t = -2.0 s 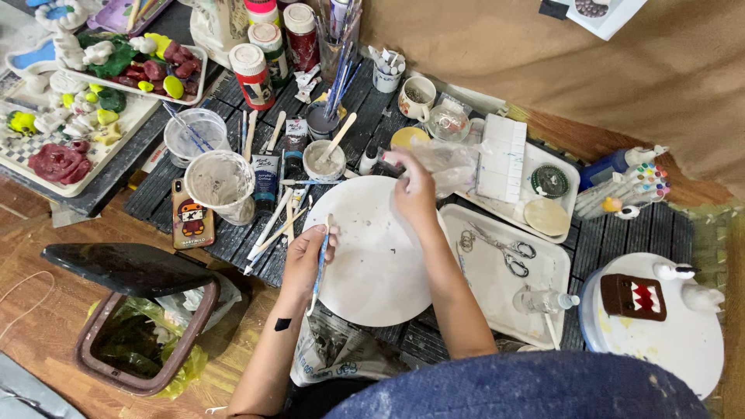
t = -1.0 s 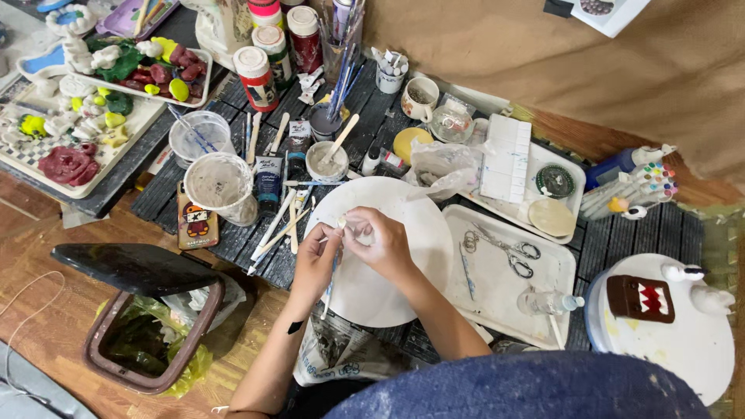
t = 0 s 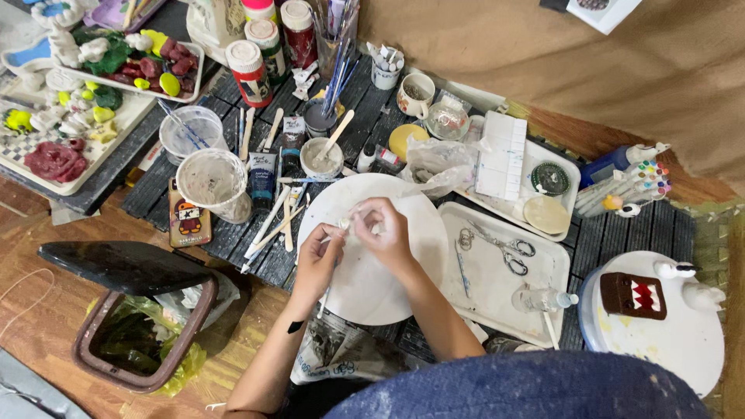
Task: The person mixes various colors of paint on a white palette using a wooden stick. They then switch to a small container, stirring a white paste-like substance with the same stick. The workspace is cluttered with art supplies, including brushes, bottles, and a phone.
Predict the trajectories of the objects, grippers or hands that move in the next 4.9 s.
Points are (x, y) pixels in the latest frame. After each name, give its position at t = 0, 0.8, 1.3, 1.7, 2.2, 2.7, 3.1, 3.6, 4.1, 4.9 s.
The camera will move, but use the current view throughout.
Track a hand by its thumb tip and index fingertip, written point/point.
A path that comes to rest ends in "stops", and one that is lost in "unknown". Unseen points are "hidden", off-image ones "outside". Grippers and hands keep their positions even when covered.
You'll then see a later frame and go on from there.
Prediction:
blue and white sculpting tool: (333, 265) (327, 266) (338, 243) (344, 239) (348, 236) (351, 237) (354, 242) (350, 245) (274, 236) (298, 196)
left hand: (341, 238)/(344, 238) (342, 239)/(340, 234) (344, 246)/(344, 231) (346, 246)/(348, 231) (351, 246)/(351, 230) (357, 249)/(353, 233) (359, 246)/(356, 234) (357, 250)/(354, 241) (278, 233)/(274, 228) (304, 196)/(298, 184)
right hand: (356, 218)/(363, 209) (351, 233)/(343, 216) (349, 227)/(349, 210) (361, 220)/(357, 214) (362, 222)/(360, 213) (364, 224)/(362, 214) (371, 228)/(371, 219) (384, 222)/(386, 219) (376, 204)/(379, 200) (377, 154)/(370, 141)

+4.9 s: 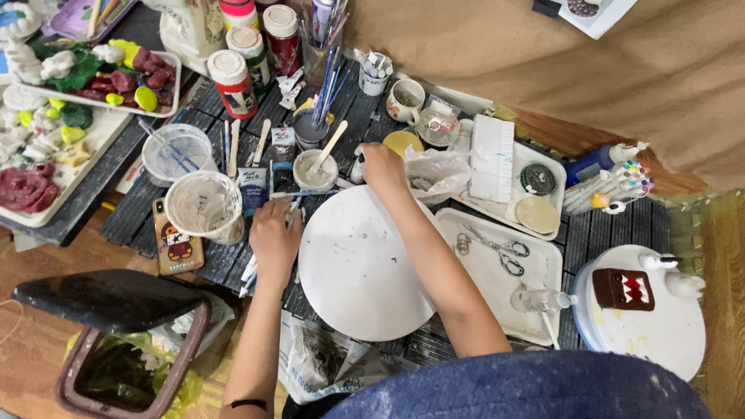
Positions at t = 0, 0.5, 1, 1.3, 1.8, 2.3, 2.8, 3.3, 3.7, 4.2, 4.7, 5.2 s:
blue and white sculpting tool: (291, 214) (275, 253) hidden hidden hidden hidden hidden hidden hidden hidden hidden hidden
small plastic cup of white paste: (314, 171) (314, 171) (314, 171) (316, 170) (307, 184) (359, 275) (372, 306) (370, 319) (373, 315) (376, 313) (376, 312) (371, 315)
wooden stirring stick: (329, 145) (329, 145) (334, 143) (320, 148) (330, 188) (391, 284) (392, 332) (393, 326) (397, 321) (424, 327) (411, 308) (386, 322)
small white bottle with black cap: (359, 168) (360, 129) (353, 131) stops
left hand: (296, 213)/(289, 201) (326, 208)/(319, 195) (314, 203)/(304, 182) (325, 193)/(293, 150) (327, 209)/(275, 149) (370, 306)/(338, 244) (375, 338)/(353, 270) (376, 352)/(351, 277) (369, 344)/(358, 278) (380, 344)/(353, 270) (383, 344)/(359, 273) (377, 342)/(359, 271)
right hand: (368, 165)/(359, 152) (371, 123)/(362, 116) (339, 122)/(341, 119) (322, 136)/(321, 137) (343, 189)/(340, 183) (407, 269)/(402, 271) (406, 305)/(402, 309) (409, 305)/(401, 308) (405, 303)/(398, 307) (425, 312)/(426, 306) (408, 288)/(407, 283) (364, 306)/(357, 302)

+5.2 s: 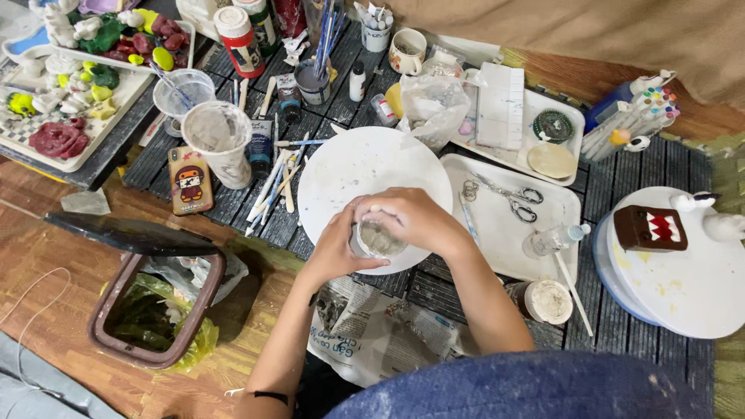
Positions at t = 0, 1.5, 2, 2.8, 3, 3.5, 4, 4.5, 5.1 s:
wooden stirring stick: (385, 216) (397, 229) (407, 216) (407, 228) (407, 211) (405, 230) (409, 219) (411, 212) (380, 235)
right hand: (368, 215)/(361, 213) (407, 211)/(400, 232) (407, 217)/(402, 214) (407, 212)/(401, 219) (408, 210)/(403, 210) (407, 211)/(403, 216) (418, 215)/(413, 215) (419, 209)/(417, 204) (374, 240)/(374, 234)

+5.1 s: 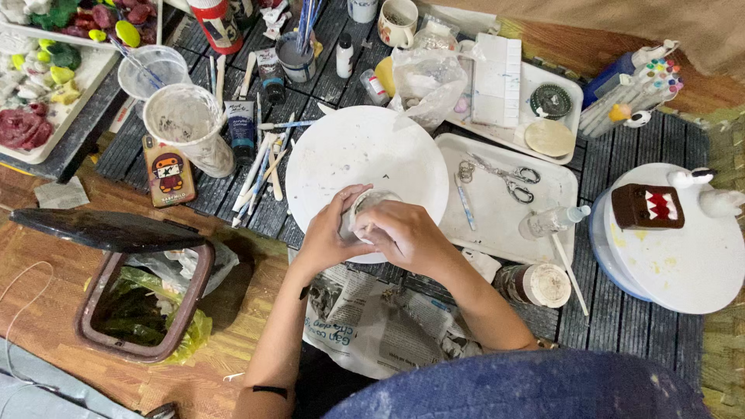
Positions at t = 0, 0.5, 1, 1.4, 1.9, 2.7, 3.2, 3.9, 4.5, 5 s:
small plastic cup of white paste: (367, 214) (376, 217) (369, 224) (351, 219) (375, 221) (376, 219) (376, 220) (368, 203) stops
wooden stirring stick: (370, 226) (396, 202) (369, 204) (357, 200) (394, 204) (403, 218) (403, 204) (402, 178) stops
left hand: (381, 253)/(362, 185) (380, 253)/(360, 191) (380, 252)/(357, 196) (378, 247)/(359, 194) (382, 251)/(360, 199) (382, 252)/(358, 201) (382, 252)/(359, 199) (380, 231)/(343, 184) (382, 232)/(343, 191) (380, 233)/(346, 185)
right hand: (365, 231)/(364, 225) (404, 200)/(399, 200) (362, 202)/(361, 198) (353, 228)/(357, 225) (399, 199)/(396, 197) (413, 213)/(407, 212) (406, 200)/(406, 197) (396, 230)/(401, 219) (397, 222)/(402, 217) (411, 203)/(417, 200)

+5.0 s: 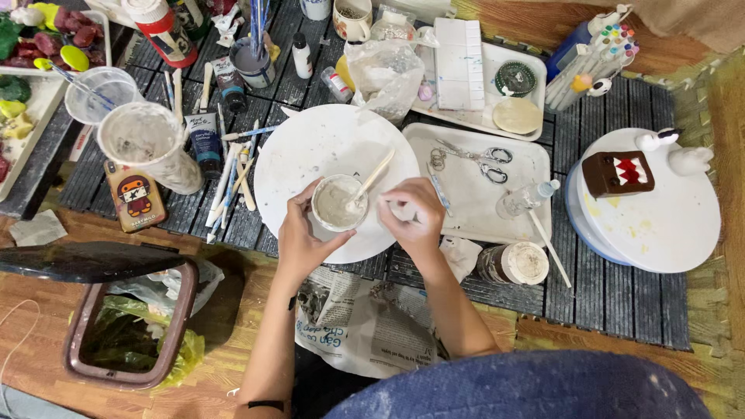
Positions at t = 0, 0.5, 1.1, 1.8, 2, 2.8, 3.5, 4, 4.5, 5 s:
wooden stirring stick: (374, 177) (376, 180) (374, 192) (373, 190) (372, 191) (370, 182) (369, 178) (367, 177) (369, 176) (355, 153)
left hand: (355, 231)/(314, 187) (348, 231)/(311, 179) (338, 230)/(295, 180) (339, 228)/(300, 193) (340, 228)/(300, 193) (346, 232)/(298, 200) (351, 228)/(303, 196) (355, 229)/(298, 194) (359, 233)/(297, 190) (351, 219)/(294, 193)
right hand: (381, 197)/(385, 194) (399, 185)/(395, 177) (367, 212)/(383, 187) (366, 205)/(388, 179) (367, 204)/(390, 180) (366, 216)/(392, 182) (370, 210)/(386, 183) (374, 207)/(385, 188) (386, 201)/(379, 189) (379, 239)/(367, 218)

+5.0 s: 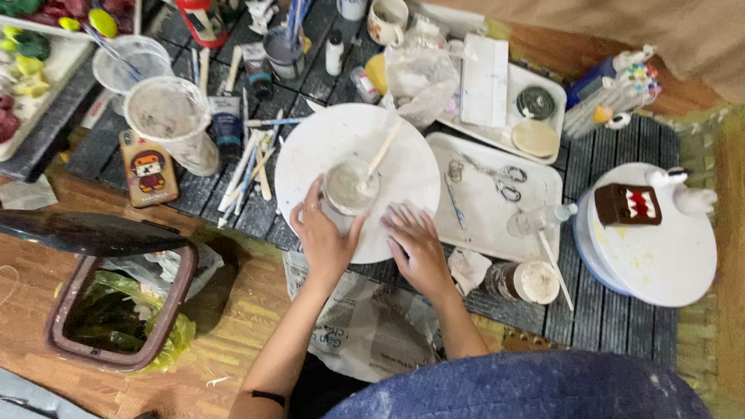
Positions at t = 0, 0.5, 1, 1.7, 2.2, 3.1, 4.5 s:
small plastic cup of white paste: (350, 187) (345, 180) (345, 182) (332, 217) (354, 300) (351, 290) (378, 224)
wooden stirring stick: (381, 152) (380, 154) (381, 155) (367, 207) (395, 308) (389, 298) (401, 230)
left hand: (366, 216)/(317, 183) (356, 211)/(306, 178) (357, 212)/(310, 179) (356, 244)/(304, 177) (359, 333)/(341, 262) (360, 318)/(333, 257) (388, 254)/(345, 191)
right hand: (389, 239)/(381, 217) (405, 226)/(381, 212) (419, 233)/(424, 197) (406, 239)/(399, 212) (390, 239)/(380, 209) (367, 229)/(359, 205) (406, 227)/(403, 223)

